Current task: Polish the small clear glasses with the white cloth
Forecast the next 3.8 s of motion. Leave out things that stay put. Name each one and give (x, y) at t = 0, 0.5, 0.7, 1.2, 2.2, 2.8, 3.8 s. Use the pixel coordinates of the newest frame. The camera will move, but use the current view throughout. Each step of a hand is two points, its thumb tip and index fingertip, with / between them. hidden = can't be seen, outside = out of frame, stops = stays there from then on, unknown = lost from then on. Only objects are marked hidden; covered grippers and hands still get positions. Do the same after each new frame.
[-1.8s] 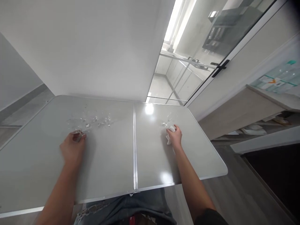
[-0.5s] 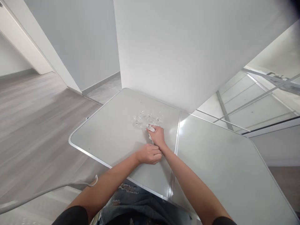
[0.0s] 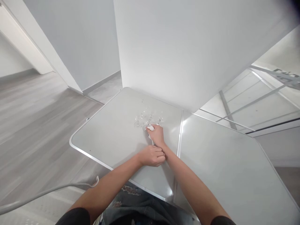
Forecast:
white cloth: (150, 131) (184, 142) (195, 143) (184, 144) stops
left hand: (165, 158)/(158, 161) (172, 153)/(166, 157) (189, 144)/(183, 145) (189, 142)/(183, 137) stops
right hand: (147, 128)/(148, 130) (191, 136)/(183, 137) (205, 137)/(193, 134) (192, 145)/(189, 135) stops

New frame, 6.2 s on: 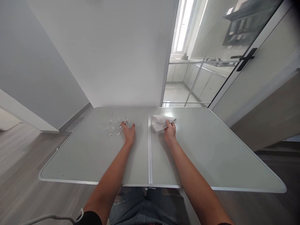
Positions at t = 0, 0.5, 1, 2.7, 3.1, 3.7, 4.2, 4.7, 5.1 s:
white cloth: (161, 122) (158, 120) hidden hidden (156, 127) (154, 128) (153, 128) (156, 127) (162, 123)
small clear stemmed glass: (126, 124) (147, 127) (148, 131) (151, 127) (152, 129) (151, 129) (151, 129) (153, 129) (149, 128)
left hand: (134, 124)/(125, 121) (149, 132)/(145, 123) (151, 137)/(150, 128) (150, 134)/(148, 125) (152, 136)/(150, 126) (152, 136)/(149, 126) (152, 135)/(149, 126) (152, 135)/(150, 126) (151, 133)/(148, 124)
right hand: (167, 120)/(168, 120) (155, 126)/(157, 126) unknown

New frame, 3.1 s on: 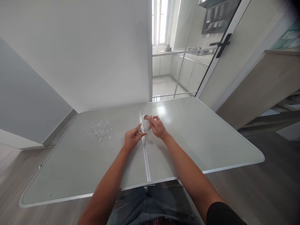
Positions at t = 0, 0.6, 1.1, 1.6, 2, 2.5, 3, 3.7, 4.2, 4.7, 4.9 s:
white cloth: (147, 125) (145, 126) (145, 126) (147, 124) (153, 119) (143, 121) (139, 123) (147, 117) (145, 117) (143, 118) (142, 120)
small clear stemmed glass: (143, 128) (143, 127) (142, 128) (144, 127) (140, 127) (140, 125) (138, 126) (136, 126) (138, 127) (142, 128) (143, 126)
left hand: (145, 134)/(141, 124) (145, 134)/(141, 124) (145, 133)/(140, 124) (145, 133)/(141, 124) (143, 131)/(139, 123) (138, 127)/(141, 127) (141, 131)/(139, 132) (139, 126)/(139, 127) (142, 129)/(140, 128) (145, 133)/(142, 129) (143, 130)/(143, 128)
right hand: (149, 122)/(144, 118) (147, 122)/(142, 120) (147, 121)/(145, 119) (151, 118)/(149, 117) (160, 115)/(159, 111) (149, 121)/(146, 118) (142, 131)/(139, 131) (147, 125)/(144, 120) (148, 123)/(146, 119) (148, 124)/(146, 120) (154, 116)/(145, 115)

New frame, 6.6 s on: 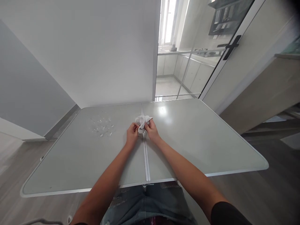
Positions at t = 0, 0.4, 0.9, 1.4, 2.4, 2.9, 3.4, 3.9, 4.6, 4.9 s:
white cloth: (142, 122) (141, 129) (141, 131) (140, 128) (140, 134) (139, 136) (139, 132) (141, 130) (152, 120) (145, 125)
small clear stemmed glass: (141, 124) (139, 123) (134, 121) (133, 124) (133, 125) (133, 126) (133, 124) (133, 124) (133, 122) (130, 123)
left hand: (140, 127)/(139, 128) (139, 128)/(139, 131) (135, 124)/(132, 120) (131, 123)/(133, 120) (128, 122)/(133, 121) (127, 122)/(133, 121) (128, 122)/(132, 119) (132, 123)/(133, 120) (129, 123)/(127, 118) (134, 125)/(127, 120)
right hand: (144, 123)/(143, 121) (139, 128)/(142, 126) (141, 126)/(141, 125) (140, 131)/(141, 129) (139, 132)/(140, 130) (138, 132)/(139, 131) (138, 131)/(141, 130) (140, 131)/(143, 130) (151, 122)/(153, 120) (144, 124)/(146, 122)

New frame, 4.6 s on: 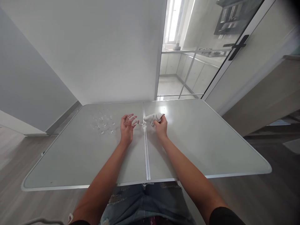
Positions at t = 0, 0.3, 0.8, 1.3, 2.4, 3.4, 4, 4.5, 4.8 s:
white cloth: (154, 119) (146, 124) (145, 123) (143, 125) (142, 123) (149, 115) (149, 122) (152, 126) (156, 121)
small clear stemmed glass: (134, 121) (132, 121) (130, 126) (126, 124) (128, 124) (147, 127) (149, 128) (153, 132) (152, 130)
left hand: (130, 121)/(128, 116) (136, 123)/(129, 118) (139, 123)/(136, 123) (136, 121)/(132, 122) (135, 122)/(132, 123) (146, 129)/(147, 131) (148, 136)/(146, 137) (152, 142)/(150, 143) (149, 135)/(149, 135)
right hand: (153, 121)/(154, 119) (145, 123)/(147, 121) (144, 126)/(145, 120) (143, 129)/(143, 122) (141, 126)/(142, 120) (149, 123)/(149, 117) (159, 113)/(149, 114) (158, 112)/(153, 120) (162, 111)/(156, 115)

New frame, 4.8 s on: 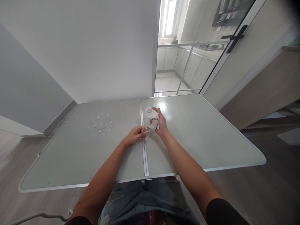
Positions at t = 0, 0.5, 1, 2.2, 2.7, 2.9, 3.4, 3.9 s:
white cloth: (153, 118) (148, 125) (147, 130) (155, 122) (154, 122) (154, 123) (161, 129) (134, 131)
small clear stemmed glass: (150, 128) (133, 119) (144, 120) (155, 111) stops
small clear stemmed glass: (108, 126) (108, 126) (108, 126) (108, 126) (108, 126) (108, 127) (121, 122) (126, 128)
left hand: (146, 132)/(147, 133) (136, 121)/(136, 118) (144, 125)/(144, 120) (129, 123)/(128, 123) (115, 129)/(105, 128) (114, 127)/(106, 126) (125, 123)/(121, 123) (133, 129)/(131, 127)
right hand: (159, 108)/(153, 112) (145, 118)/(146, 121) (143, 124)/(141, 124) (155, 118)/(156, 118) (155, 118)/(156, 118) (155, 118)/(155, 118) (153, 124)/(159, 123) (135, 125)/(137, 125)

